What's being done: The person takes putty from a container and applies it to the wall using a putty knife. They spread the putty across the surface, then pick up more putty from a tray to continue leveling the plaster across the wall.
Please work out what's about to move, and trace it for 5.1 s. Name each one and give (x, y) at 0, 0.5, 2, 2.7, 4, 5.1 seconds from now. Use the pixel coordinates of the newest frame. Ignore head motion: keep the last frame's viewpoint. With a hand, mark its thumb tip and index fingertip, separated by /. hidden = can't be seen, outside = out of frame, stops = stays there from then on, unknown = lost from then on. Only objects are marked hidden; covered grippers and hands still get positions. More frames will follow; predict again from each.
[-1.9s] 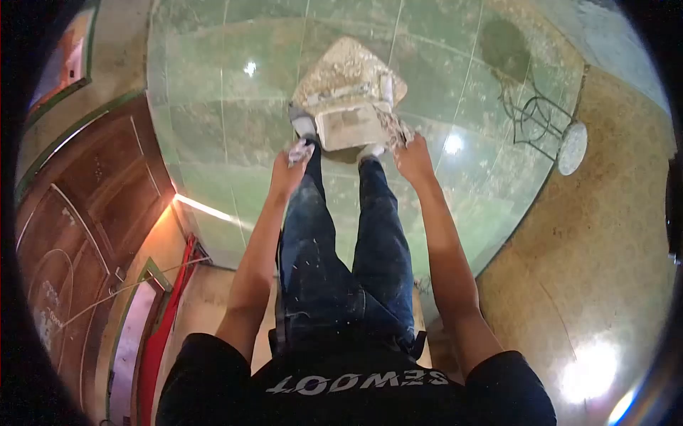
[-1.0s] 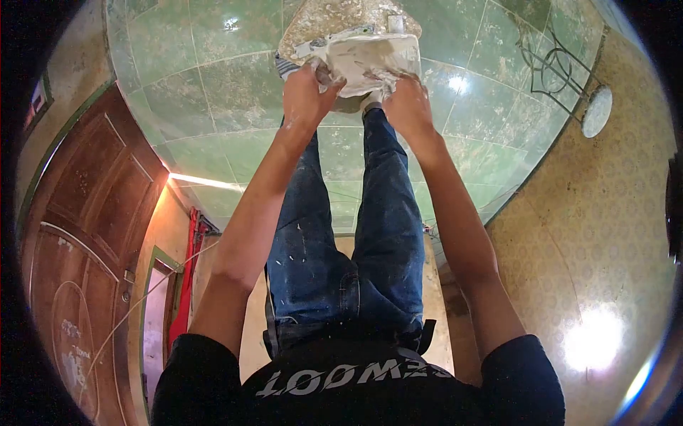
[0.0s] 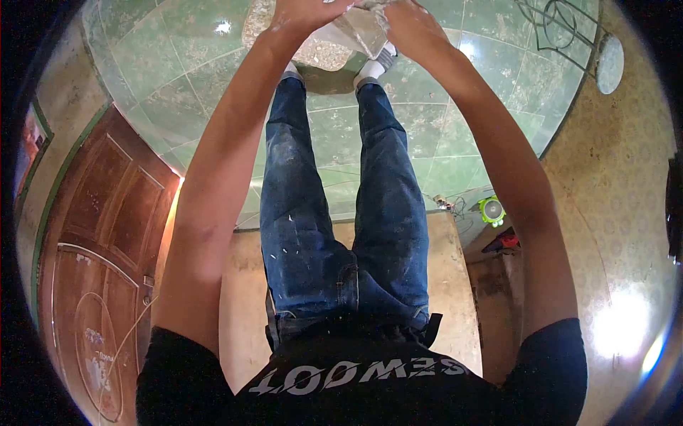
translucent plastic putty container: (356, 28) (342, 36) (326, 39) (323, 40) (313, 46) (311, 52)
wide putty knife: (376, 9) hidden hidden hidden hidden (335, 44)
left hand: outside (359, 2)/outside (332, 7)/outside (320, 30)/(326, 1) (315, 34)/(322, 3) (278, 17)/outside
right hand: (393, 23)/(388, 16) (352, 24)/(353, 22) (339, 20)/(340, 19) (335, 18)/(336, 15) (321, 36)/(326, 30) (350, 54)/(354, 45)

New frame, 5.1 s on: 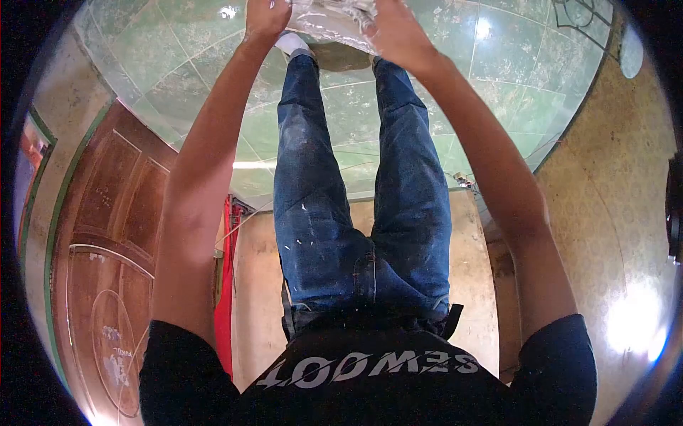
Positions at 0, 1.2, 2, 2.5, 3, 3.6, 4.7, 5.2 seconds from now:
translucent plastic putty container: (323, 21) (321, 21) (326, 16) (354, 21) (316, 1) outside outside outside
wide putty knife: (350, 11) (344, 24) (350, 29) (479, 29) (546, 64) (566, 150) (592, 249) (626, 268)
left hand: outside outside outside (305, 10)/outside (247, 8)/(232, 8) (220, 5)/(212, 14) (391, 250)/(368, 215) (583, 268)/(575, 230)
right hand: (369, 21)/(371, 11) (363, 26)/(367, 22) (371, 34)/(373, 21) (512, 47)/(502, 28) (566, 91)/(562, 70) (582, 177)/(577, 154) (587, 270)/(592, 252) (614, 280)/(620, 273)

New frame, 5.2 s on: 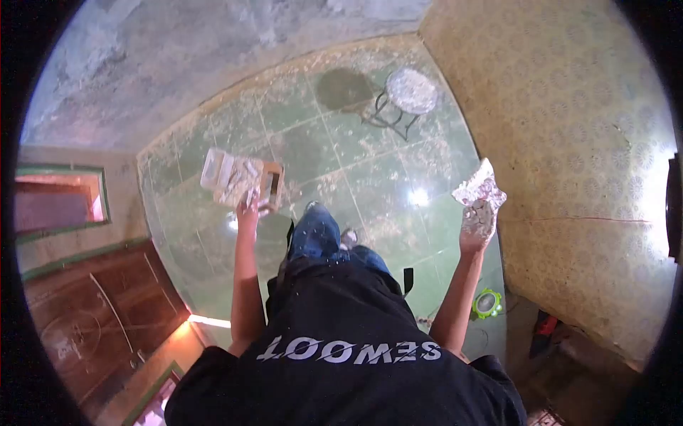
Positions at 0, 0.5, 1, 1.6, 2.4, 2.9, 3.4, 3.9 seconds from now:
wide putty knife: (478, 186) (397, 38) outside outside outside outside stops
left hand: (255, 192)/(253, 189) (230, 125)/(233, 128) (212, 44)/(215, 45) (217, 14)/(215, 21) outside/(269, 2) (266, 2)/(268, 4) stops
right hand: (491, 212)/(486, 198) (425, 50)/(409, 42) outside outside outside outside outside outside

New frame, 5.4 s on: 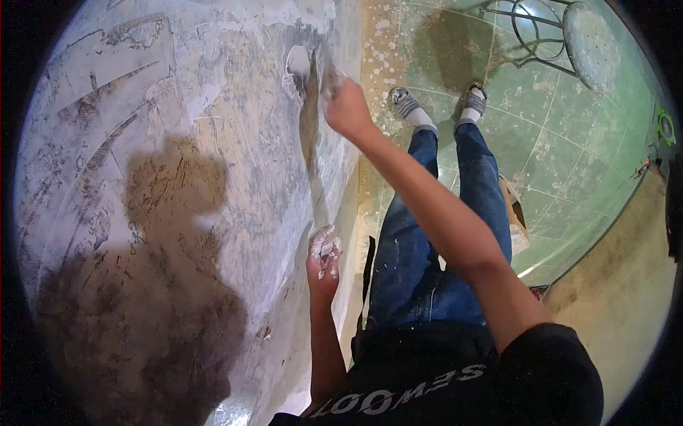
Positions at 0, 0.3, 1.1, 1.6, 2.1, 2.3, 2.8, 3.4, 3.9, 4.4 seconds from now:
wide putty knife: (329, 75) (309, 101) (329, 97) (316, 75) (297, 87) (307, 63) (339, 94) (340, 68) (332, 98) (299, 126)
left hand: (335, 246)/(330, 229) (337, 247)/(334, 228) (339, 242)/(333, 226) (343, 273)/(342, 263) (378, 285)/(374, 275) (368, 286)/(364, 272) (373, 278)/(368, 265) (359, 268)/(354, 254) (361, 266)/(356, 252) (375, 260)/(368, 245)
right hand: (322, 95)/(317, 77) (314, 120)/(308, 101) (319, 104)/(316, 93) (315, 99)/(309, 81) (296, 124)/(294, 115) (301, 80)/(302, 76) (331, 94)/(329, 82) (330, 69)/(329, 60) (334, 122)/(329, 101) (313, 160)/(300, 119)

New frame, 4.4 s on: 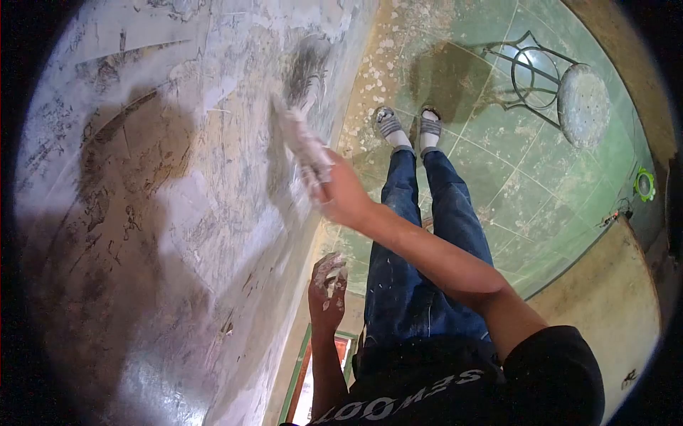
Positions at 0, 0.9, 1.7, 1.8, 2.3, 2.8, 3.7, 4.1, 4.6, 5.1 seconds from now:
wide putty knife: (299, 135) (339, 112) (324, 118) (347, 104) (291, 138) (335, 80) (312, 115) (334, 140) (301, 165) (325, 93)
left hand: (344, 272)/(338, 256) (348, 254)/(344, 241) (348, 258)/(345, 246) (349, 257)/(344, 243) (339, 261)/(336, 248) (340, 261)/(338, 248) (335, 263)/(332, 251) (332, 266)/(330, 253) (336, 271)/(334, 258) (337, 275)/(334, 262)
right hand: (304, 170)/(302, 128) (328, 129)/(337, 106) (325, 147)/(322, 111) (343, 124)/(343, 103) (289, 174)/(288, 147) (334, 85)/(330, 78) (300, 142)/(309, 140) (331, 165)/(330, 150) (309, 195)/(305, 164) (321, 94)/(319, 86)

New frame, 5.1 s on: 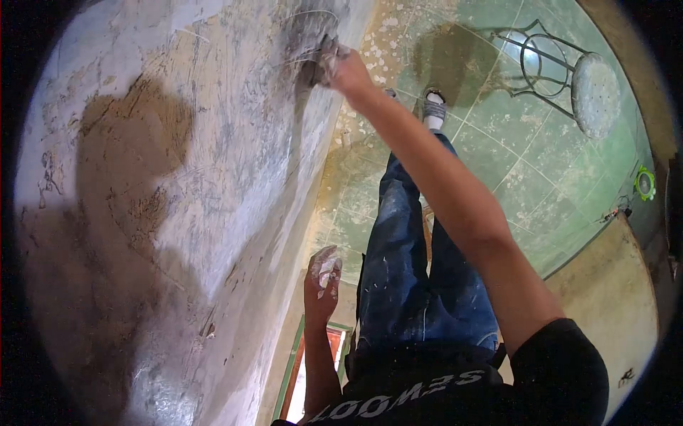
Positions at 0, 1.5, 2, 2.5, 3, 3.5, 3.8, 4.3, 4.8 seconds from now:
wide putty knife: (327, 58) (349, 33) (284, 45) (364, 32) (317, 53) (360, 64) (337, 64) (291, 126) (335, 38)
left hand: (337, 266)/(334, 251) (332, 262)/(329, 241) (339, 251)/(334, 235) (327, 248)/(324, 232) (330, 242)/(327, 227) (330, 241)/(328, 227) (326, 245)/(324, 231) (321, 258)/(317, 238) (330, 253)/(326, 237)
right hand: (322, 57)/(320, 50) (345, 32)/(349, 30) (269, 71)/(275, 28) (367, 22)/(362, 22) (315, 67)/(317, 53) (362, 67)/(356, 62) (336, 69)/(335, 69) (318, 156)/(297, 121) (331, 45)/(332, 37)

